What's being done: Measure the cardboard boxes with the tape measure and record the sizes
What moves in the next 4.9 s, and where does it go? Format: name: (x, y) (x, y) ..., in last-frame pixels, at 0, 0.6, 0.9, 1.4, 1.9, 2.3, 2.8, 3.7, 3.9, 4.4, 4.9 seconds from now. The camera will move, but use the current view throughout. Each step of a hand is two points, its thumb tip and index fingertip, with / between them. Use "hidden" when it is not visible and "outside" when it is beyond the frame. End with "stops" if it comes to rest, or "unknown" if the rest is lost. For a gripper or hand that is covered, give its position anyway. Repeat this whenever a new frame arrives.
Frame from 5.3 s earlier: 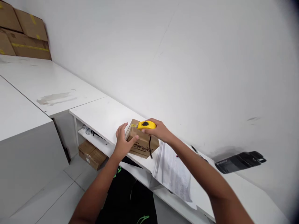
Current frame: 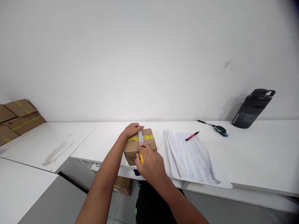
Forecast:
small printed cardboard box with yellow tape: (140, 146) (141, 147) (130, 146) (135, 152) (138, 150) (137, 147) stops
yellow tape measure: (142, 155) (165, 135) (146, 135) (123, 138) (131, 137) (147, 131) (146, 131) (149, 130) (139, 134) (127, 136) (183, 186)
left hand: (144, 127)/(139, 131) (145, 127)/(140, 133) (122, 128)/(126, 135) (118, 141)/(118, 136) (126, 145)/(122, 136) (126, 144)/(125, 140) (122, 141)/(124, 140) (123, 141)/(120, 141) (123, 141)/(119, 140) (120, 141)/(116, 141) (188, 200)/(182, 183)
right hand: (140, 153)/(138, 148) (163, 132)/(167, 127) (144, 140)/(146, 128) (124, 142)/(116, 136) (134, 140)/(126, 135) (150, 134)/(142, 126) (150, 135)/(141, 127) (152, 135)/(144, 125) (141, 139)/(132, 128) (129, 141)/(119, 130) (196, 199)/(196, 177)

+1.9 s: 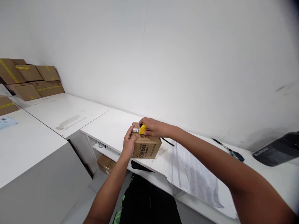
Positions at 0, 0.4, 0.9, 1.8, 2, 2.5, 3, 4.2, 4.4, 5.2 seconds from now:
small printed cardboard box with yellow tape: (146, 143) (142, 133) stops
yellow tape measure: (143, 129) (161, 129) (160, 128) (164, 128) (152, 129) (140, 127) (184, 192) (211, 161) stops
red pen: (204, 150) (204, 150) (204, 150) (204, 150) (204, 150) (204, 150) (204, 150) (234, 155) (233, 155) (230, 155)
left hand: (136, 135)/(134, 125) (136, 133)/(136, 130) (135, 130)/(135, 129) (134, 130)/(131, 129) (134, 130)/(130, 128) (133, 129)/(127, 128) (186, 205)/(182, 188) (215, 164)/(207, 162) (215, 164)/(210, 160) (212, 165)/(210, 155)
right hand: (146, 133)/(139, 125) (164, 133)/(157, 122) (163, 133)/(156, 123) (166, 134)/(160, 122) (154, 134)/(147, 120) (142, 132)/(135, 119) (195, 208)/(201, 189) (224, 145)/(216, 151) (215, 146)/(215, 154) (214, 148)/(217, 156)

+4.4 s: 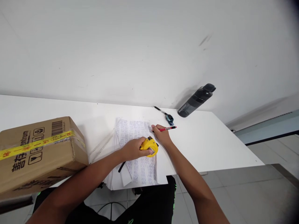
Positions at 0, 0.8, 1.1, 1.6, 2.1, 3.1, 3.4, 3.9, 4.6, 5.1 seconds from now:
red pen: (165, 129) (163, 129) (163, 129) (164, 129) (164, 129) (163, 129) (164, 128) (158, 131) hidden hidden
left hand: (152, 152)/(148, 145) (150, 152)/(148, 139) (150, 149)/(151, 137) (150, 150)/(151, 140) (150, 151)/(152, 141) (151, 154)/(155, 143) stops
right hand: (152, 125)/(153, 132) (151, 127)/(155, 133) (152, 126)/(155, 133) (153, 126)/(155, 132) (153, 126)/(154, 132) (153, 126)/(154, 133) (153, 126)/(154, 133) (153, 125)/(152, 126) (114, 216)/(79, 149) unknown

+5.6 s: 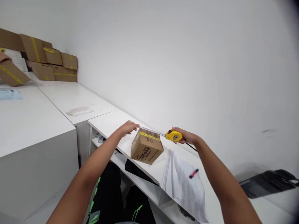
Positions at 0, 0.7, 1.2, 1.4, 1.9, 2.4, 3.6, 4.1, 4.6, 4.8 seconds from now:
yellow tape measure: (174, 136) (172, 138) (171, 138) (172, 139) (154, 151) (151, 152) (168, 158) (171, 152) (158, 143) (157, 142)
left hand: (142, 126)/(136, 128) (145, 130)/(141, 129) (147, 130)/(141, 132) (146, 131)/(141, 135) (163, 117)/(157, 120) (159, 126)/(153, 130) (152, 125)/(145, 130) (127, 121)/(128, 124) (132, 133)/(131, 126) (131, 133)/(132, 128)
right hand: (171, 128)/(169, 137) (170, 131)/(167, 139) (170, 130)/(168, 140) (170, 130)/(168, 140) (166, 148)/(155, 150) (161, 145)/(151, 151) (176, 158)/(161, 156) (176, 148)/(161, 151) (161, 136)/(152, 142) (159, 136)/(152, 142)

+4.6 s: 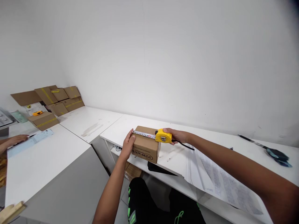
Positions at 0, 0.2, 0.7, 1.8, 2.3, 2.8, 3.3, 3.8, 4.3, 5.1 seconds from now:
small printed cardboard box with yellow tape: (145, 144) (146, 145) (147, 142) (152, 138) (153, 136) stops
yellow tape measure: (164, 136) (162, 136) (171, 138) (165, 134) (163, 133) (161, 133) (159, 133) (160, 133) (160, 133) (163, 133)
red pen: (228, 153) (228, 153) (228, 153) (232, 150) (265, 151) (265, 150) (267, 150) (269, 150) (267, 150) (261, 151)
right hand: (162, 130)/(158, 137) (161, 130)/(157, 137) (172, 131)/(167, 139) (234, 145)/(226, 140) (249, 146)/(249, 146) (244, 145)/(247, 155) (245, 147)/(251, 156) (247, 147)/(250, 156) (248, 147)/(249, 156) (247, 148)/(247, 156)

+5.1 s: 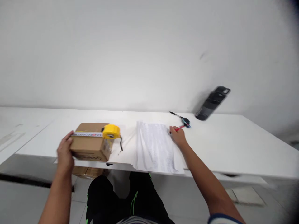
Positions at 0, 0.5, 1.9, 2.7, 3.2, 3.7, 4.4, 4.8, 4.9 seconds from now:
small printed cardboard box with yellow tape: (92, 142) (107, 141) hidden (113, 143) (113, 142) (113, 140) (115, 139) stops
yellow tape measure: (111, 131) (127, 130) (102, 128) (129, 148) (129, 145) (128, 136) stops
red pen: (178, 129) (153, 137) (153, 137) (153, 137) (153, 137) (153, 137) (157, 125) (179, 131) (179, 130)
left hand: (74, 138)/(73, 132) (89, 132)/(92, 127) unknown
right hand: (172, 127)/(172, 134) (154, 127)/(155, 118) (99, 130)/(97, 122) (124, 151)/(121, 142) (125, 151)/(123, 137) (143, 129)/(144, 119) (164, 130)/(159, 126) (172, 124)/(168, 127) (173, 123)/(167, 129)

